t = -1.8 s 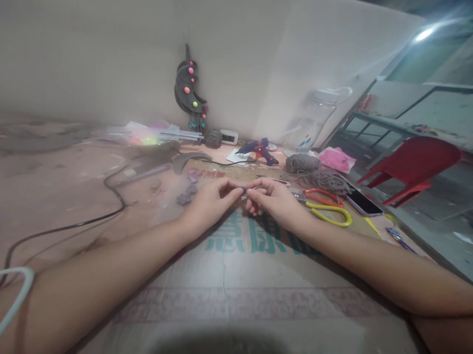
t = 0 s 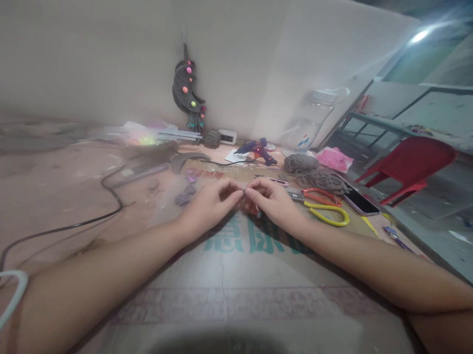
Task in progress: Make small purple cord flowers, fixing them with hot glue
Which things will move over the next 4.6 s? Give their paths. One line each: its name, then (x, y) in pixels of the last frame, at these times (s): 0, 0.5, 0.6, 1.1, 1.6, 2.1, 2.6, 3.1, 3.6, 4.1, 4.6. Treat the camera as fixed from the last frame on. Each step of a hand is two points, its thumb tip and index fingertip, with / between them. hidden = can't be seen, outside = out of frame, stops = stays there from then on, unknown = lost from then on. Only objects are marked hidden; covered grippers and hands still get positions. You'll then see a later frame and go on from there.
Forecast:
left hand: (243, 193)/(242, 198) (242, 191)/(241, 194) (243, 192)/(242, 195) (242, 190)/(240, 196) (243, 192)/(241, 193) (239, 188)/(236, 192) (240, 189)/(237, 192) (244, 192)/(240, 196) (242, 189)/(239, 196) (235, 179)/(236, 186) (236, 183)/(232, 188)
right hand: (244, 189)/(248, 195) (243, 191)/(246, 193) (243, 190)/(247, 193) (243, 190)/(247, 195) (242, 191)/(247, 195) (244, 189)/(248, 194) (242, 194)/(247, 199) (245, 190)/(246, 194) (244, 191)/(245, 197) (244, 190)/(248, 195) (254, 181)/(255, 186)

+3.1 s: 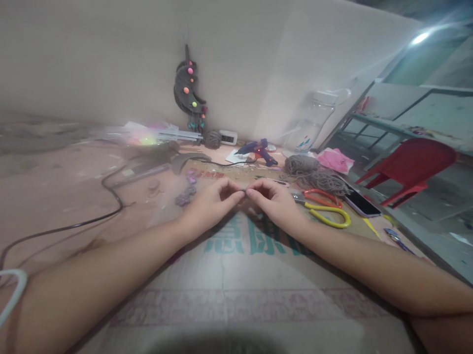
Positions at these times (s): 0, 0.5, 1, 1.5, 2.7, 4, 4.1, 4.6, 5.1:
left hand: (244, 193)/(240, 197) (242, 189)/(239, 197) (236, 180)/(237, 187) (236, 183)/(233, 189) (243, 196)/(241, 201) (241, 189)/(234, 192) stops
right hand: (246, 191)/(247, 195) (244, 192)/(246, 198) (245, 191)/(248, 195) (255, 181)/(255, 187) (244, 193)/(246, 196) (243, 193)/(243, 193) (243, 191)/(243, 184) (244, 188)/(242, 184) (244, 188)/(241, 187)

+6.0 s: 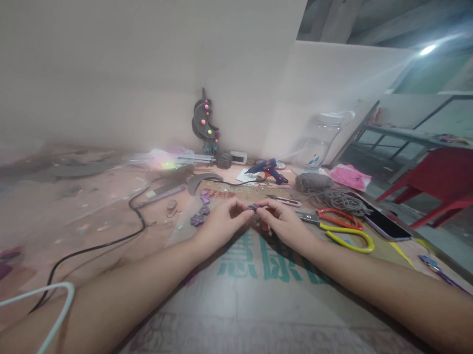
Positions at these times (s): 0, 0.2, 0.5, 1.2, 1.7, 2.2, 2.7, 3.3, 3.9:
left hand: (254, 211)/(247, 216) (257, 213)/(252, 214) (255, 212)/(250, 216) (254, 212)/(249, 216) (247, 203)/(244, 208) (247, 205)/(246, 206) (254, 213)/(253, 215) (254, 213)/(252, 218) (254, 214)/(253, 219)
right hand: (256, 210)/(252, 210) (256, 210)/(255, 214) (258, 208)/(256, 212) (260, 206)/(255, 210) (254, 215)/(255, 210) (265, 205)/(261, 217) (260, 209)/(259, 213) stops

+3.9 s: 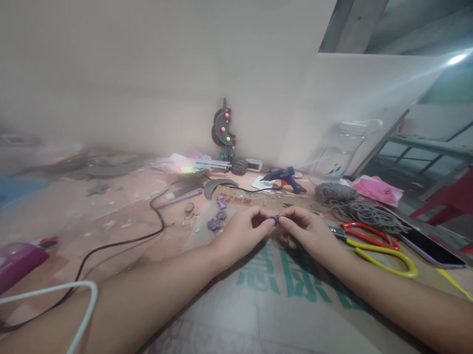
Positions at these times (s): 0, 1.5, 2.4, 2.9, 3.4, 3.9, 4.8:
blue hot glue gun: (285, 175) (284, 176) (314, 164) (330, 215) (323, 228) (320, 229) (318, 230)
right hand: (278, 218)/(279, 222) (290, 186)/(290, 177) (300, 177)/(302, 184) (311, 221)/(311, 226) (302, 235)/(308, 236) stops

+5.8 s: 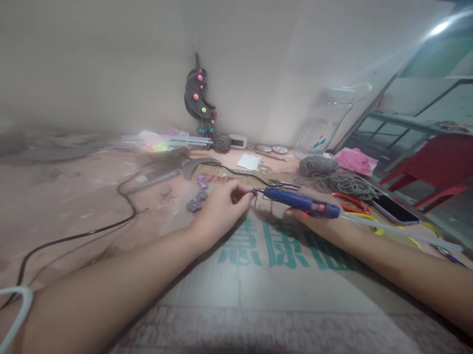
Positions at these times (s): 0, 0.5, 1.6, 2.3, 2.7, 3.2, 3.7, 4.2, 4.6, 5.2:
blue hot glue gun: (301, 203) (300, 202) (300, 201) (315, 184) (285, 143) (267, 151) stops
right hand: (286, 208)/(293, 210) (286, 209)/(295, 211) (285, 208)/(296, 211) (300, 189)/(296, 202) (278, 153)/(280, 156) (264, 160)/(270, 160) (280, 164)/(280, 155) (262, 199)/(259, 182) (268, 194)/(266, 196) (266, 199)/(264, 198)

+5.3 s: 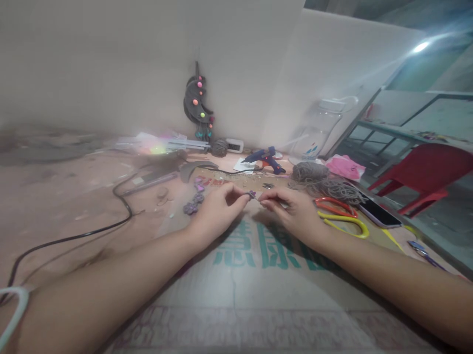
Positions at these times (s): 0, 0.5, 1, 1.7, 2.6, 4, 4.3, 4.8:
small purple flower with grey cord: (251, 195) (255, 199) stops
left hand: (249, 197)/(246, 201) (252, 201)/(250, 205) (256, 204)/(253, 202) (252, 201)/(252, 204) (257, 204)/(254, 203) (255, 204)/(255, 207) (255, 202)/(254, 206) (253, 198)/(251, 206)

